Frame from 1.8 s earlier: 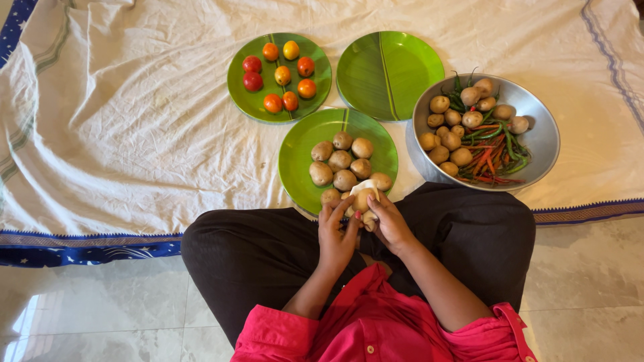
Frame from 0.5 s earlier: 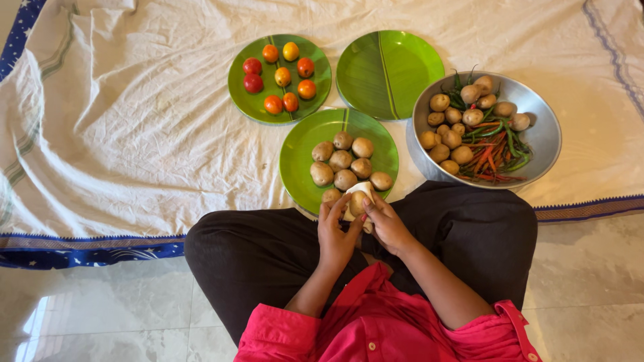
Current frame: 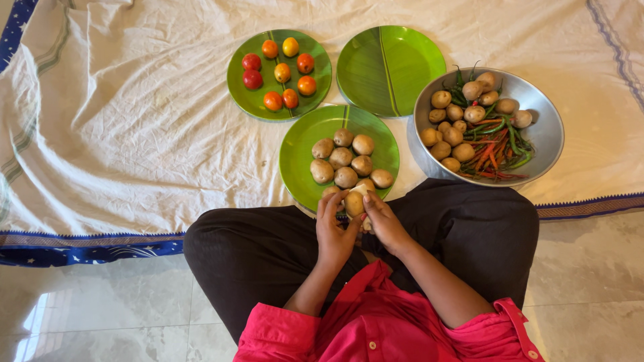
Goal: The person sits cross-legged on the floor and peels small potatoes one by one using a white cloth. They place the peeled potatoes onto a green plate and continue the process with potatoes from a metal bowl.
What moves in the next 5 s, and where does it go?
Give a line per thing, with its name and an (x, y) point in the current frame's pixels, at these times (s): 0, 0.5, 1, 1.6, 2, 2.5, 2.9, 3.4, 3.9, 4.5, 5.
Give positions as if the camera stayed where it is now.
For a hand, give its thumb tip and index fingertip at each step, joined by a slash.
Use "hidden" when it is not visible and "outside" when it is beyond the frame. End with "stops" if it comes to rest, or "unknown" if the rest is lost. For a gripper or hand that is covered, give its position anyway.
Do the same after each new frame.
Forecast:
small brown potato: (354, 203) (361, 204) (368, 205) (364, 205) (353, 204) (356, 208) (355, 205) (353, 206) (354, 209) stops
left hand: (362, 215)/(346, 192) (361, 218)/(352, 197) (367, 219)/(356, 202) (362, 220)/(356, 198) (362, 215)/(344, 192) (355, 223)/(354, 195) (359, 219)/(348, 194) (358, 217)/(346, 196) (361, 220)/(352, 196) stops
right hand: (366, 196)/(354, 194) (373, 191)/(358, 190) (381, 188)/(366, 192) (360, 205)/(353, 195) (365, 199)/(357, 191) (357, 208)/(350, 200) (368, 197)/(355, 194) (364, 199)/(354, 197) (365, 198)/(355, 202) (372, 196)/(358, 199) (356, 208)/(348, 200)

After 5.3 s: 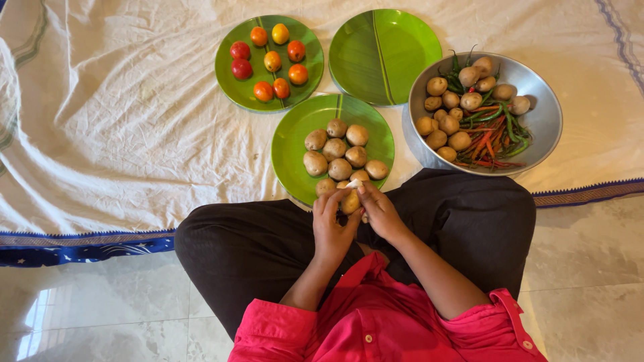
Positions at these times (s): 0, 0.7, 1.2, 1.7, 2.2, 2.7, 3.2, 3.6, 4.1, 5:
white cloth: (355, 185) (403, 156) (398, 146) (399, 144) (377, 159) (477, 95) (438, 59) (420, 84) (444, 115) (373, 193)
small brown potato: (349, 201) (389, 160) (383, 151) (377, 147) stops
small brown potato: (437, 85) (437, 85) (437, 85) (437, 85) (437, 85) (437, 85) (437, 85) (434, 101) (431, 121) (357, 203)
right hand: (360, 190)/(349, 191) (388, 159)/(396, 153) (388, 141)/(394, 142) (391, 143)/(400, 138) (374, 162)/(379, 145) (477, 95)/(500, 83) (445, 72)/(449, 50) (425, 96)/(430, 77) (433, 119)/(436, 106) (364, 200)/(355, 189)

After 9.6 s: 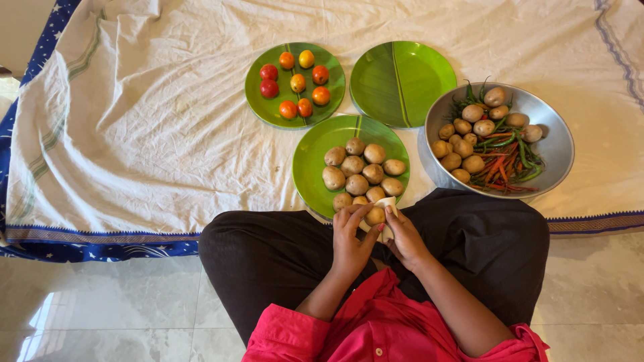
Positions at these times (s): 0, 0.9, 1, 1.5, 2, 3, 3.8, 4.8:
small brown potato: (374, 215) (375, 219) (374, 220) (381, 227) (380, 227) (379, 223) (383, 230) (383, 226)
left hand: (380, 228)/(371, 205) (376, 231)/(371, 208) (371, 231)/(370, 209) (377, 244)/(378, 220) (370, 237)/(378, 217) (371, 238)/(377, 214) (383, 237)/(379, 215) (386, 240)/(380, 218)
right hand: (392, 211)/(377, 208) (382, 216)/(371, 203) (374, 223)/(374, 204) (377, 231)/(371, 228) (369, 231)/(380, 215) (371, 227)/(374, 211) (386, 214)/(375, 220) (394, 206)/(378, 215)

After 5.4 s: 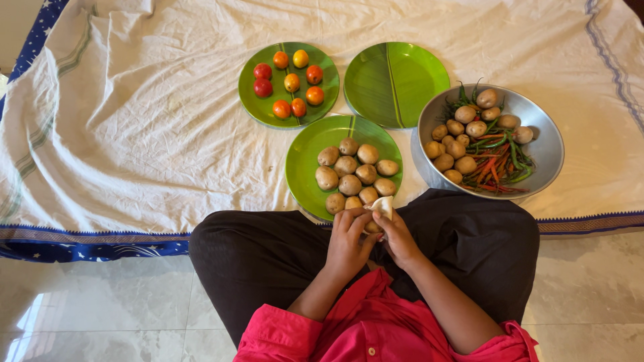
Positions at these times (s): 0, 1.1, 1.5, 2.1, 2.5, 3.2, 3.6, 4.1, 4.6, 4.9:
left hand: (378, 235)/(372, 213) (370, 234)/(365, 208) (372, 228)/(362, 207) (372, 226)/(360, 203) (372, 230)/(362, 204) (376, 229)/(365, 204) (375, 231)/(366, 206) (369, 233)/(363, 206) (372, 227)/(360, 202) (372, 226)/(359, 201)
right hand: (378, 211)/(369, 207) (365, 224)/(364, 209) (379, 210)/(368, 210) (382, 205)/(367, 206) (371, 215)/(365, 207) (388, 200)/(370, 202) (387, 203)/(369, 204) (368, 216)/(366, 203) (385, 205)/(368, 204) (382, 205)/(368, 205)

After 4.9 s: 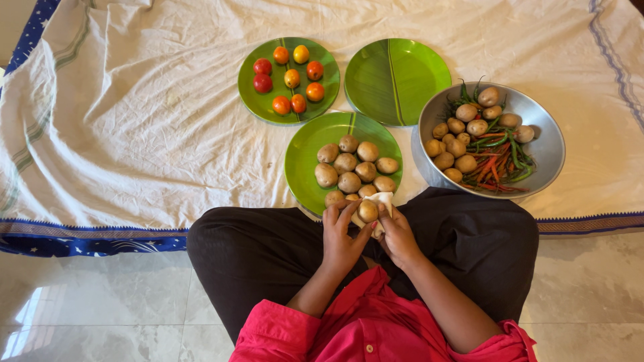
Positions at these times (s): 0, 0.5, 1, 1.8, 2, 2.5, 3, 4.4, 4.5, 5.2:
right hand: (383, 203)/(369, 203) (370, 214)/(366, 203) (387, 204)/(371, 199) (372, 212)/(366, 203) (381, 207)/(368, 201) (386, 205)/(372, 200) (370, 213)/(367, 204) (369, 213)/(365, 204) (364, 220)/(366, 204) (381, 208)/(369, 201)

